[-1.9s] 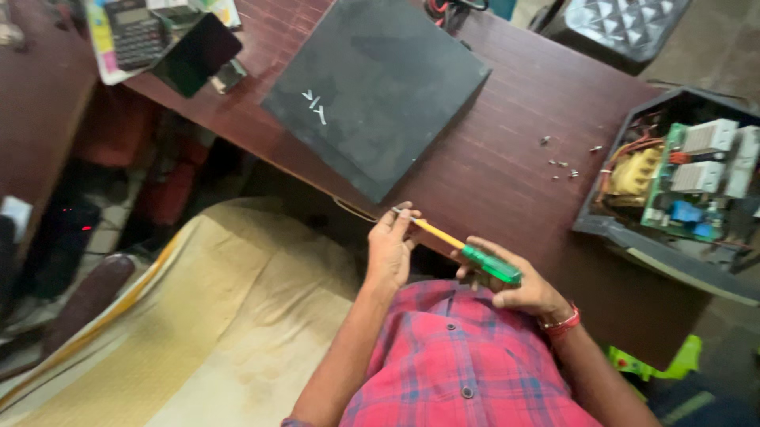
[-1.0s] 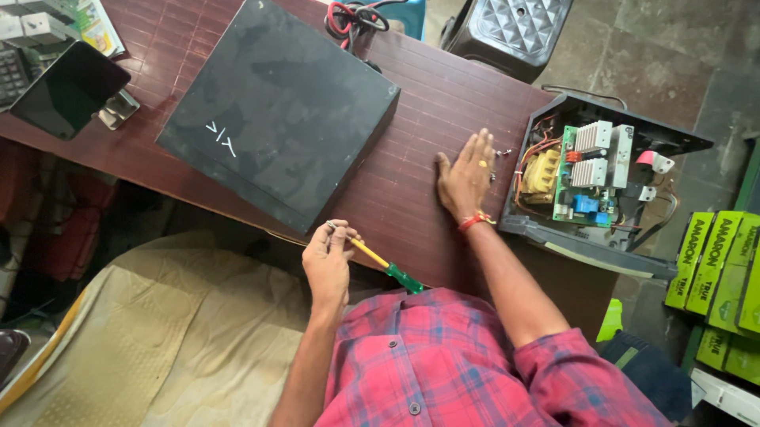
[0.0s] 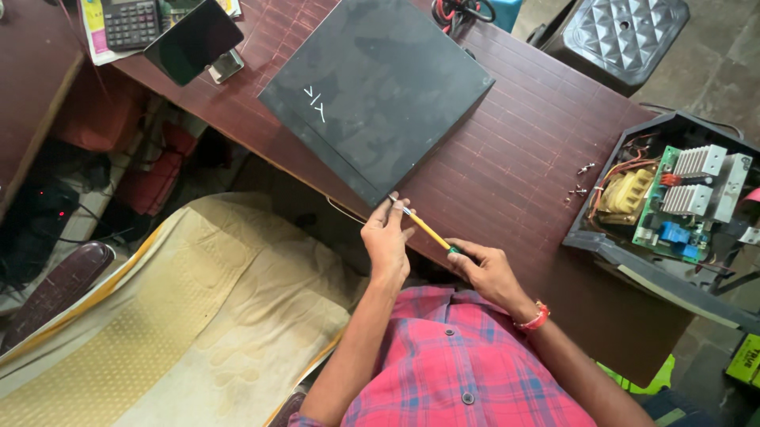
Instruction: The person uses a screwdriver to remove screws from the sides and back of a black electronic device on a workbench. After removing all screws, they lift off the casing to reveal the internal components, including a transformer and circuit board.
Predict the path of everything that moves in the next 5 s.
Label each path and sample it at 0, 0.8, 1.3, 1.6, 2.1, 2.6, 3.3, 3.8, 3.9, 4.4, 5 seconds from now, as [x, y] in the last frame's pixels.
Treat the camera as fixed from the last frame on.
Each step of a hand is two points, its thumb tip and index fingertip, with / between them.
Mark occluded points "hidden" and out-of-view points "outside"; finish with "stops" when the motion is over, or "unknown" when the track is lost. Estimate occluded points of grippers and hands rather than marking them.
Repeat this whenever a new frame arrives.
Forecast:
screwdriver with green handle and yellow shaft: [449, 248] [448, 244] [455, 243] [457, 242] [446, 255] [452, 249] [452, 257] [455, 253] [457, 252] [456, 256] [465, 251]
left hand: [399, 202]/[398, 193] [396, 198]/[398, 192] [312, 110]/[290, 99] [286, 55]/[281, 71] [282, 129]/[252, 125] [419, 213]/[418, 211] [403, 215]/[403, 205] [392, 211]/[399, 204] [393, 210]/[401, 203] [396, 208]/[402, 204] [411, 222]/[415, 218]
right hand: [452, 256]/[444, 243] [447, 254]/[446, 233] [469, 249]/[449, 240] [462, 246]/[448, 240] [456, 255]/[439, 249] [442, 249]/[443, 258] [439, 241]/[436, 258] [439, 249]/[447, 254] [436, 247]/[444, 251] [431, 249]/[441, 251] [452, 242]/[455, 249]

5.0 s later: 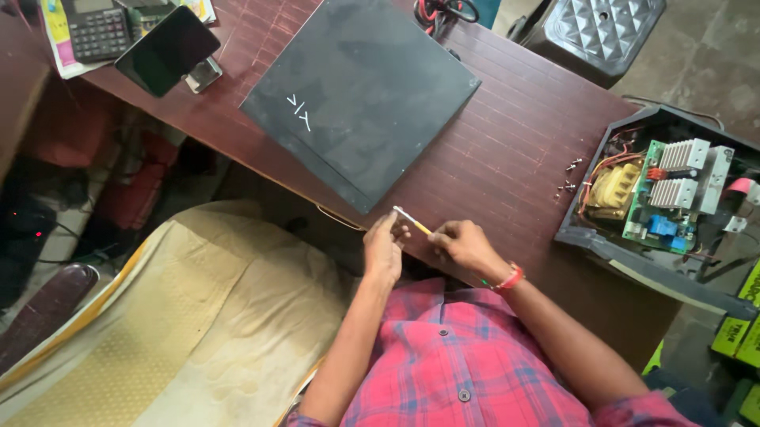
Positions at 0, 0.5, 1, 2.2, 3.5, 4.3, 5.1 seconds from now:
screwdriver with green handle and yellow shaft: [446, 246] [441, 243] [439, 239] [442, 243] [442, 256] [433, 250] [435, 261]
left hand: [392, 218]/[396, 213] [390, 211]/[390, 206] [390, 209]/[389, 204] [393, 204]/[396, 200] [358, 185]/[342, 214] [384, 220]/[385, 216] [386, 221]/[386, 214]
right hand: [433, 237]/[436, 244] [426, 231]/[428, 241] [425, 226]/[429, 230] [442, 248]/[438, 254] [448, 265]/[445, 249] [414, 241]/[419, 253] [412, 251]/[419, 258]

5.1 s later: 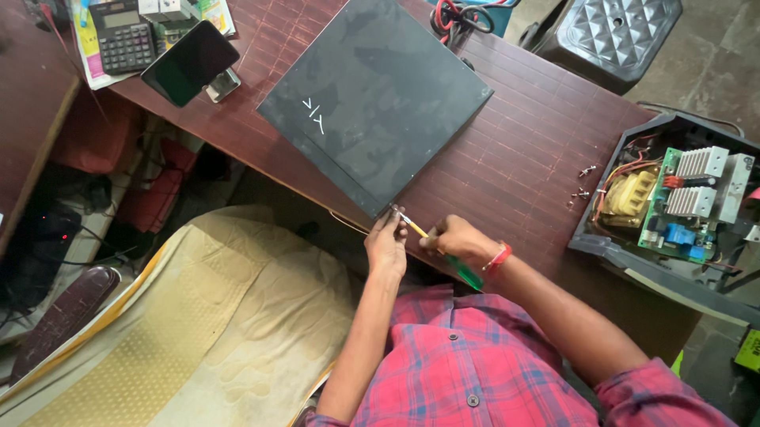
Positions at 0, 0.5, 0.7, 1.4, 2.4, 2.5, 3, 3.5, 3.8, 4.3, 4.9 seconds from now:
screwdriver with green handle and yellow shaft: [444, 251] [448, 243] [447, 240] [446, 248] [474, 206] [476, 208] [474, 211] [479, 209] [473, 218] [483, 222] [482, 224]
left hand: [396, 214]/[396, 207] [394, 215]/[395, 207] [394, 215]/[395, 207] [392, 210]/[395, 208] [431, 180]/[434, 180] [434, 180]/[436, 180] [434, 180]/[435, 180] [440, 181]/[444, 184] [436, 183]/[440, 184] [437, 183]/[443, 184] [464, 191]/[458, 203]
right hand: [421, 242]/[428, 249] [426, 234]/[439, 234] [424, 225]/[431, 224] [424, 243]/[437, 237] [465, 197]/[466, 201] [464, 195]/[466, 196] [462, 197]/[463, 202] [468, 205]/[469, 202] [462, 204]/[458, 213] [492, 236]/[495, 222] [500, 226]/[482, 227]

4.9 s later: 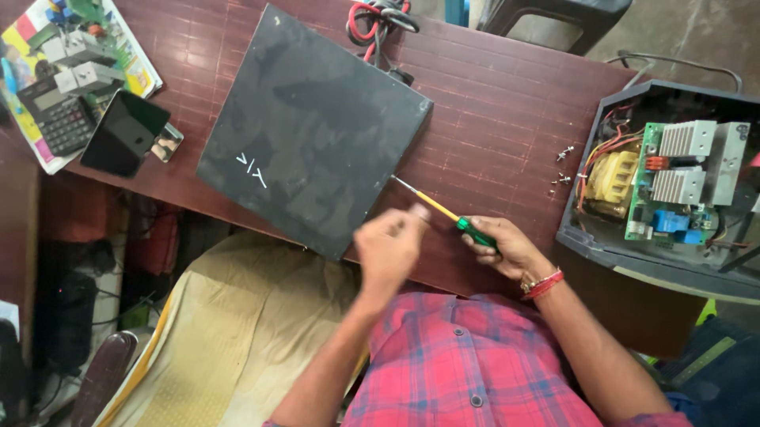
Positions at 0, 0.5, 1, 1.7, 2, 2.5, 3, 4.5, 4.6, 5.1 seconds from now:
screwdriver with green handle and yellow shaft: [458, 221] [461, 220] [450, 221] [448, 212] [450, 211] [455, 208] [453, 206] [448, 214] stops
left hand: [416, 209]/[414, 221] [356, 121]/[348, 133] [412, 214]/[423, 228] [393, 186]/[395, 179] [391, 187]/[396, 180] [395, 187]/[397, 182] [395, 186]/[397, 180] [398, 181]/[400, 176] stops
right hand: [477, 220]/[459, 222] [464, 230]/[465, 217] [443, 212]/[440, 222] [432, 204]/[435, 211] [429, 207]/[443, 204] [433, 206]/[450, 195] [433, 202]/[445, 196] [427, 210]/[434, 201] [429, 207]/[436, 202] [433, 212]/[440, 203]

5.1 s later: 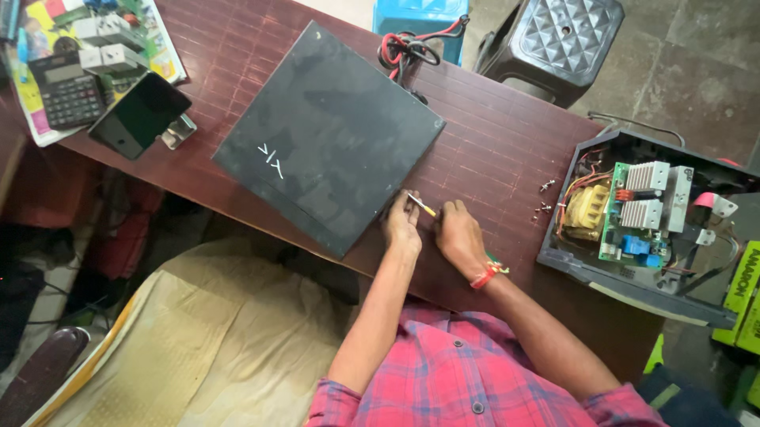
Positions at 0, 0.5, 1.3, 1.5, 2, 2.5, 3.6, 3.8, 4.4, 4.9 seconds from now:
screwdriver with green handle and yellow shaft: [450, 227] [471, 236] [429, 214] [429, 243] [445, 256] [466, 230] [166, 69] [177, 78] outside [208, 30]
left hand: [403, 193]/[400, 191] [388, 205]/[387, 202] [200, 18]/[205, 23] [206, 20]/[212, 24] [210, 24]/[215, 24] outside [202, 142]/[204, 135] [212, 146]/[212, 139] [217, 129]/[220, 125] [185, 32]/[196, 22]
right hand: [437, 220]/[444, 212] [459, 228]/[471, 228] [420, 198]/[433, 205] [422, 221]/[434, 230] [445, 235]/[452, 248] [464, 204]/[473, 179] [172, 93]/[182, 90] [183, 99]/[192, 95] [215, 4]/[219, 4] [221, 48]/[228, 54]

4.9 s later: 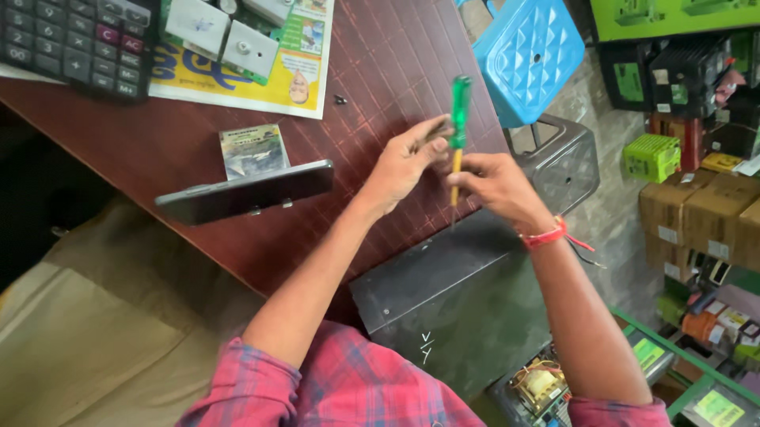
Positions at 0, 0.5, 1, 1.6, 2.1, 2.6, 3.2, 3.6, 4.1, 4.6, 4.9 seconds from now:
screwdriver with green handle and yellow shaft: [457, 149] [439, 167] [438, 168] [437, 173] [437, 176] [437, 154] [454, 158] [466, 155] [459, 156] [461, 151] [474, 146]
left hand: [441, 142]/[446, 119] [442, 139]/[443, 124] [441, 137]/[440, 125] [439, 136]/[445, 120] [442, 136]/[445, 129] [455, 125]/[451, 121] [468, 141]/[449, 133] [476, 156]/[475, 143] [475, 150]/[471, 131] [469, 159]/[450, 145] [454, 203]/[451, 188]
right hand: [453, 177]/[449, 178] [436, 191]/[436, 195] [436, 193]/[437, 197] [435, 197]/[431, 202] [438, 201]/[431, 202] [437, 198]/[441, 193] [448, 192]/[450, 184] [456, 192]/[455, 189] [460, 175]/[453, 168] [453, 183]/[454, 175] [462, 179]/[462, 171]

